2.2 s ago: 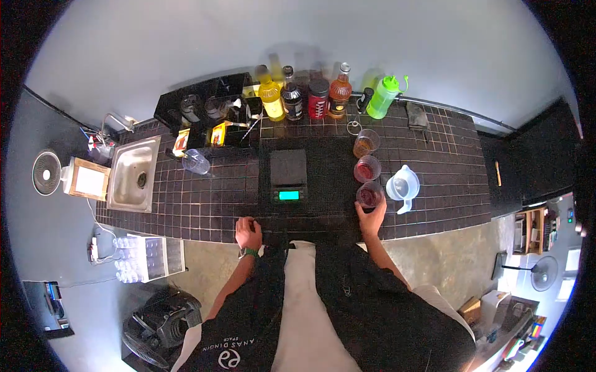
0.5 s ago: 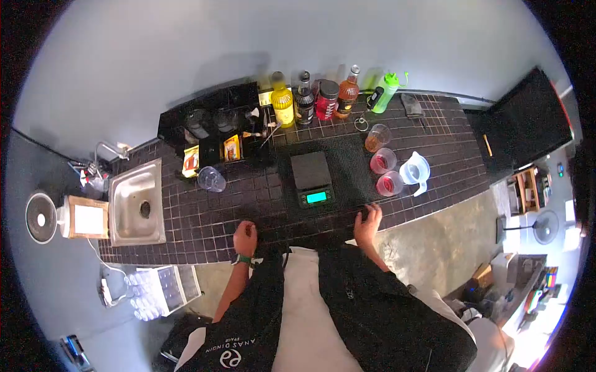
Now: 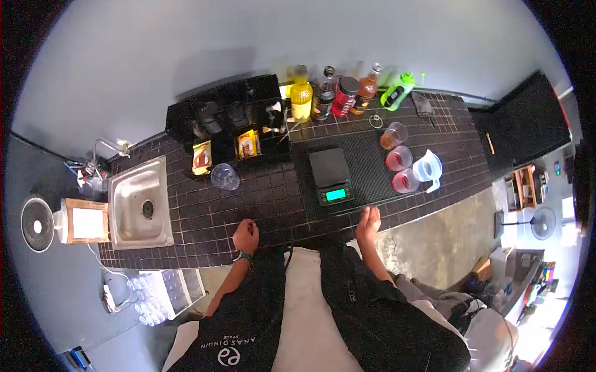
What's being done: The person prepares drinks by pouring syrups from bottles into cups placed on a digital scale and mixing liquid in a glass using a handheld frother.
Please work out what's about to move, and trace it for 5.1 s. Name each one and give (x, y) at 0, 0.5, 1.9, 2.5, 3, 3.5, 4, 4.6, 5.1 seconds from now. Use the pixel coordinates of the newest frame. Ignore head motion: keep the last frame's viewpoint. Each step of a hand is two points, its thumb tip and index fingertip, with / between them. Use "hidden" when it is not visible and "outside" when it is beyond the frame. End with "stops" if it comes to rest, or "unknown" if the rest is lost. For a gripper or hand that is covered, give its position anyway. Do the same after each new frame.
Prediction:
clear plastic cup: (224, 177) (224, 177) (224, 184) (334, 161) stops
right hand: (365, 209)/(364, 210) (296, 194)/(297, 196) (223, 199)/(229, 193) (330, 172)/(338, 168) (351, 187)/(358, 179) (353, 205)/(351, 188) (362, 203)/(360, 186) (374, 212)/(371, 199) (373, 212)/(371, 198)

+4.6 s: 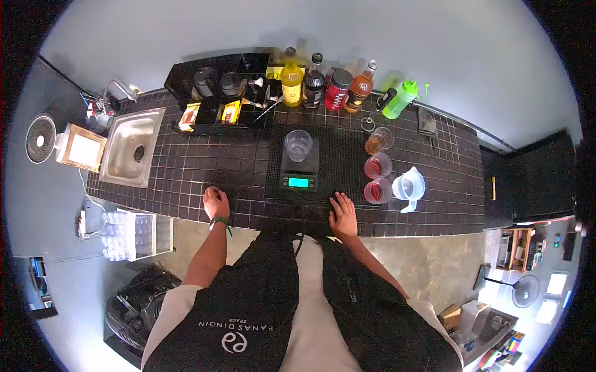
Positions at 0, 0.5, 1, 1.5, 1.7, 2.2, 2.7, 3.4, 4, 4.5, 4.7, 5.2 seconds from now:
dark syrup bottle with black label: (313, 85) (313, 85) (313, 85) (313, 85) (313, 85) (312, 84) (309, 86) (369, 110) (342, 193) (345, 198) (345, 196) (337, 190)
black bottle cap: (317, 58) (317, 58) (317, 58) (317, 58) (317, 58) (319, 59) (318, 60) (429, 93) (363, 189) (366, 192) (361, 190) (343, 173)
left hand: (219, 191)/(217, 190) (219, 190)/(216, 189) (219, 190)/(216, 190) (218, 190)/(215, 189) (218, 189)/(215, 188) (217, 189)/(215, 188) (218, 190)/(216, 189) (219, 190)/(216, 190) (221, 191)/(217, 189) (228, 190)/(225, 190) (253, 186)/(248, 184) (286, 196)/(287, 183)
right hand: (332, 212)/(333, 198) (333, 212)/(333, 197) (333, 210)/(331, 202) (341, 132)/(341, 142) (330, 97)/(336, 87) (305, 69)/(311, 65) (303, 70)/(312, 63) (397, 81)/(392, 82) (350, 179)/(352, 181) (324, 200)/(350, 191) (325, 199)/(351, 190) (321, 204)/(338, 189)

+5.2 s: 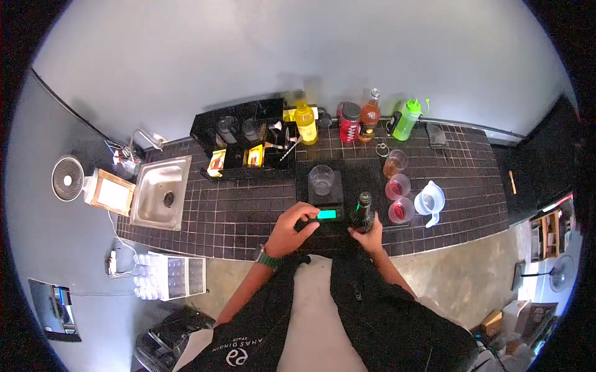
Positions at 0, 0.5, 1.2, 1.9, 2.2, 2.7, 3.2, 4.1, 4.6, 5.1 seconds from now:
dark syrup bottle with black label: (362, 216) (346, 240) (350, 234) (351, 240) (343, 235) (338, 235) (335, 234) (357, 207) (354, 199) (355, 196)
black bottle cap: (365, 198) (337, 231) (344, 224) (333, 239) (331, 229) (323, 225) (315, 219) (278, 230) stops
left hand: (316, 224)/(316, 213) (339, 235)/(351, 219) (352, 228)/(352, 215) (349, 248)/(356, 226) (346, 237)/(338, 221) (330, 230)/(323, 216) (321, 216)/(310, 223) (283, 231)/(278, 218) stops
right hand: (350, 230)/(363, 214) (340, 254)/(346, 228) (343, 249)/(350, 223) (342, 251)/(348, 227) (340, 251)/(346, 225) (337, 250)/(343, 223) (336, 249)/(341, 221) (351, 227)/(366, 204) (353, 218)/(367, 194) (355, 215)/(368, 191)

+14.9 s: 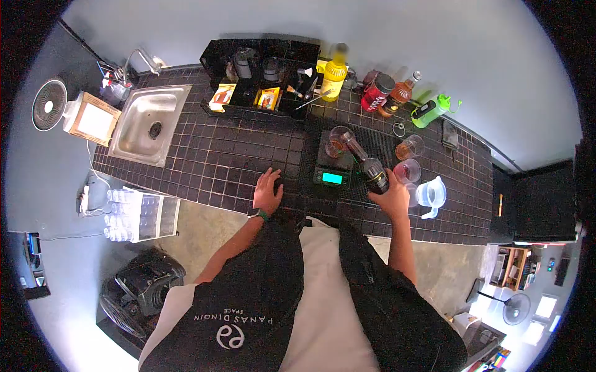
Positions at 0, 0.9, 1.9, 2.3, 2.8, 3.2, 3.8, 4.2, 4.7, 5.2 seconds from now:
dark syrup bottle with black label: (371, 169) (372, 167) (372, 166) (370, 166) (365, 187) (341, 202) stops
black bottle cap: (277, 183) (277, 183) (277, 183) (277, 183) (278, 174) (338, 185) (346, 191) (341, 196) (349, 188) (341, 193)
left hand: (281, 185)/(278, 171) (281, 185)/(279, 172) (282, 186)/(280, 170) (281, 184)/(278, 171) (288, 180)/(282, 168) (340, 199)/(340, 175) (351, 202)/(346, 182) (348, 202)/(363, 184) (339, 191)/(354, 166) (344, 197)/(346, 169)
right hand: (371, 195)/(387, 169) (372, 193)/(389, 168) (373, 192)/(388, 165) (364, 189)/(384, 167) (352, 205)/(372, 185) (332, 216)/(346, 189) (333, 218)/(342, 189) stops

